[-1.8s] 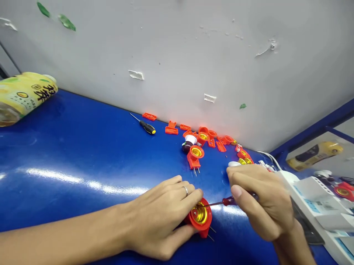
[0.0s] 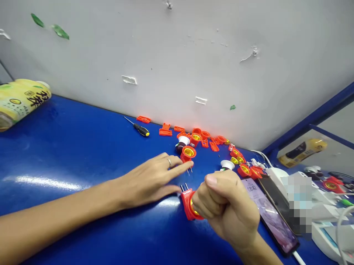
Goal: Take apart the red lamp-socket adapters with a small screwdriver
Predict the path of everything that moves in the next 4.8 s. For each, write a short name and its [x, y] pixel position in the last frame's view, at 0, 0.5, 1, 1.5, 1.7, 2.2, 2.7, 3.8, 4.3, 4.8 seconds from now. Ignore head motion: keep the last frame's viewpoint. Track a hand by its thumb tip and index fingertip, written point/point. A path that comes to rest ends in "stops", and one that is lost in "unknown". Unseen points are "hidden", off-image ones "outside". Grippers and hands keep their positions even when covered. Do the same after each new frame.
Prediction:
red lamp-socket adapter with plug prongs: hidden [186, 222] [190, 203] hidden [186, 211] [193, 209] [190, 203] [189, 209] [194, 206] [198, 209]
left hand: [181, 189]/[196, 170] [193, 218]/[187, 219] [192, 225]/[182, 201] [176, 203]/[182, 196] [199, 233]/[183, 216] [179, 224]/[185, 202] [190, 228]/[178, 206] [194, 228]/[185, 201] [185, 213]/[183, 211] [187, 213]/[186, 210]
right hand: [209, 175]/[230, 202] [205, 177]/[222, 211] [215, 165]/[232, 198] [212, 173]/[233, 206] [213, 180]/[229, 216] [219, 162]/[235, 196] [218, 164]/[235, 197] [230, 168]/[245, 202] [216, 170]/[231, 201] [216, 170]/[231, 200]

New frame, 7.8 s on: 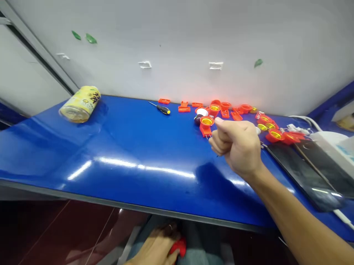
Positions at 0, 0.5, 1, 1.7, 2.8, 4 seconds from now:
red lamp-socket adapter with plug prongs: [179, 247] [190, 244] [197, 202] [204, 165] [203, 162] [203, 159]
small screwdriver with dark red handle: [220, 153] [234, 144] [249, 135] hidden [211, 152] [217, 148]
left hand: [174, 257]/[181, 245] [174, 252]/[186, 229] unknown
right hand: [214, 119]/[241, 145] [219, 117]/[246, 143] [307, 75]/[304, 122] [214, 124]/[240, 153] [207, 140]/[213, 158] [219, 140]/[210, 136]

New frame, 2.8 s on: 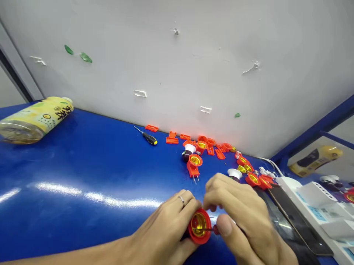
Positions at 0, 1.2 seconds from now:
small screwdriver with dark red handle: [218, 230] [223, 219]
right hand: [219, 221]/[217, 232] [223, 205]/[213, 199]

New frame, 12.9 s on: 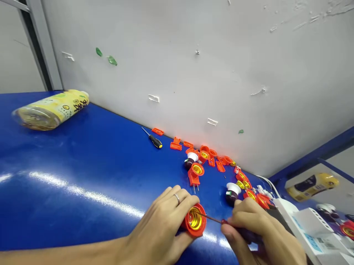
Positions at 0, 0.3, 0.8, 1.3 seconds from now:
red lamp-socket adapter with plug prongs: [195, 220] [193, 205] [192, 205] [192, 210]
left hand: [192, 224]/[201, 212] [203, 208]/[197, 202] [201, 207]/[197, 201] [201, 207]/[196, 206]
right hand: [213, 220]/[218, 215] [196, 211]/[202, 195] [199, 218]/[200, 217] [198, 221]/[211, 231]

